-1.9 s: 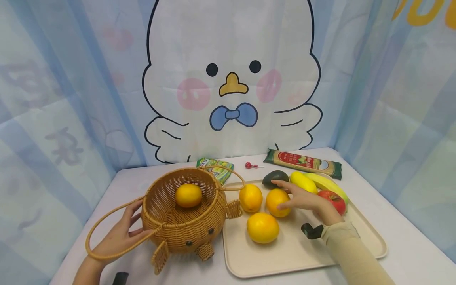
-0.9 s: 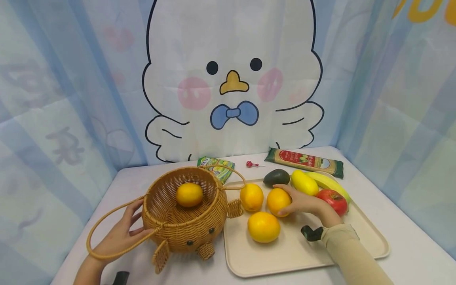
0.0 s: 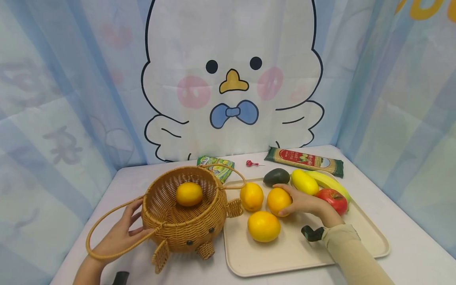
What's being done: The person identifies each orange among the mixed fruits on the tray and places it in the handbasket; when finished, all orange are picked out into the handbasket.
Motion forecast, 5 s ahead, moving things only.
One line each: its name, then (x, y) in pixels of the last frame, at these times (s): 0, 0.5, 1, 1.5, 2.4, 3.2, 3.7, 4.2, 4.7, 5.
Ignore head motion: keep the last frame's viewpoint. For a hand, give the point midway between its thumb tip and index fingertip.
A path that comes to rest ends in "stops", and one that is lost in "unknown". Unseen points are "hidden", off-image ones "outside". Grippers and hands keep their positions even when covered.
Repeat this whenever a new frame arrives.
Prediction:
orange: (279, 202) (279, 202) (279, 202) (279, 202) (280, 199) (282, 196) (282, 193) (280, 190) (277, 188) (274, 187)
right hand: (276, 197) (276, 197) (276, 197) (276, 198) (277, 196) (278, 192) (279, 189) (277, 187) (273, 186) (271, 185)

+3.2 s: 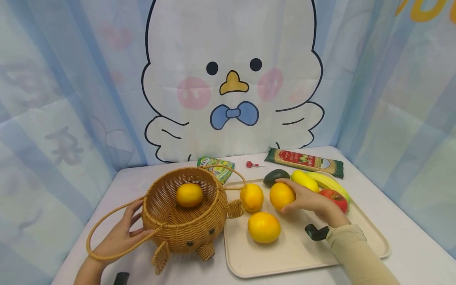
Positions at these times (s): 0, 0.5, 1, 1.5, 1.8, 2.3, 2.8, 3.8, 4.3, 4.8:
orange: (282, 196) (283, 193) (280, 191) (277, 189) (274, 188) (268, 184) (263, 182) (262, 182) stops
right hand: (279, 192) (279, 190) (277, 188) (273, 187) (271, 185) (263, 181) (259, 181) (258, 181) stops

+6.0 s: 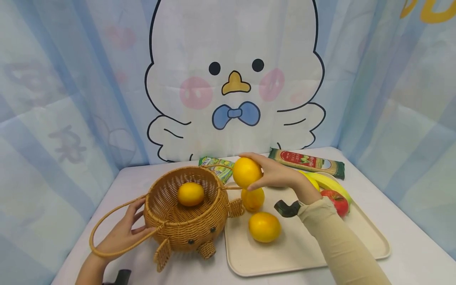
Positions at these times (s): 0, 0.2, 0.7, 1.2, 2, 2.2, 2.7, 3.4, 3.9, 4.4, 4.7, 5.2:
orange: (247, 173) (244, 172) (240, 171) (235, 171) (221, 171) (215, 171) (208, 171) (198, 171) (194, 171) (183, 174) (177, 175) (171, 176)
right hand: (244, 171) (241, 170) (236, 170) (232, 170) (218, 170) (213, 169) (205, 170) (196, 170) (192, 170) (181, 172) (175, 174) (169, 174)

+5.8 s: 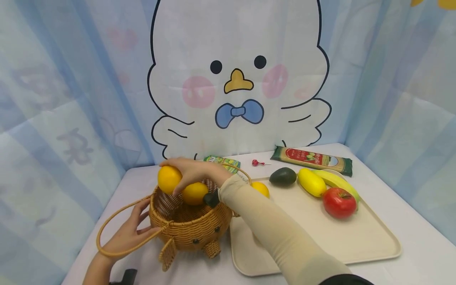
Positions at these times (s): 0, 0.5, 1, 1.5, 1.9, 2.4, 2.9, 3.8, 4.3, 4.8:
orange: (170, 179) (171, 181) (169, 189) (168, 198) (172, 202) (174, 207) (175, 211) (176, 211) (192, 214) (192, 214)
right hand: (168, 178) (168, 180) (167, 187) (167, 200) (171, 204) (172, 206) (173, 212) stops

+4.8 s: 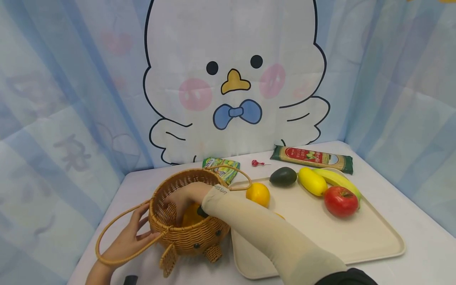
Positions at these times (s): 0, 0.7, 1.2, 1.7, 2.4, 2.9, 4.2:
right hand: (172, 216) (171, 216) (171, 216) (168, 212) (168, 199) (170, 192) (185, 181)

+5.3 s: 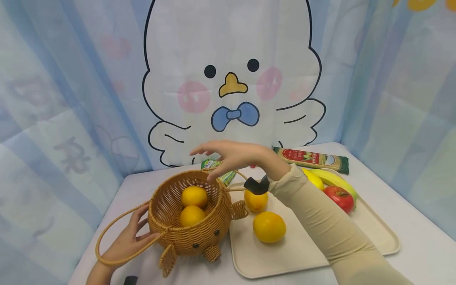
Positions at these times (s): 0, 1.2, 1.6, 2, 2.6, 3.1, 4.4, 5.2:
right hand: (201, 167) (223, 160) (228, 158) (238, 159) (248, 164) (255, 170) (270, 188) (270, 198)

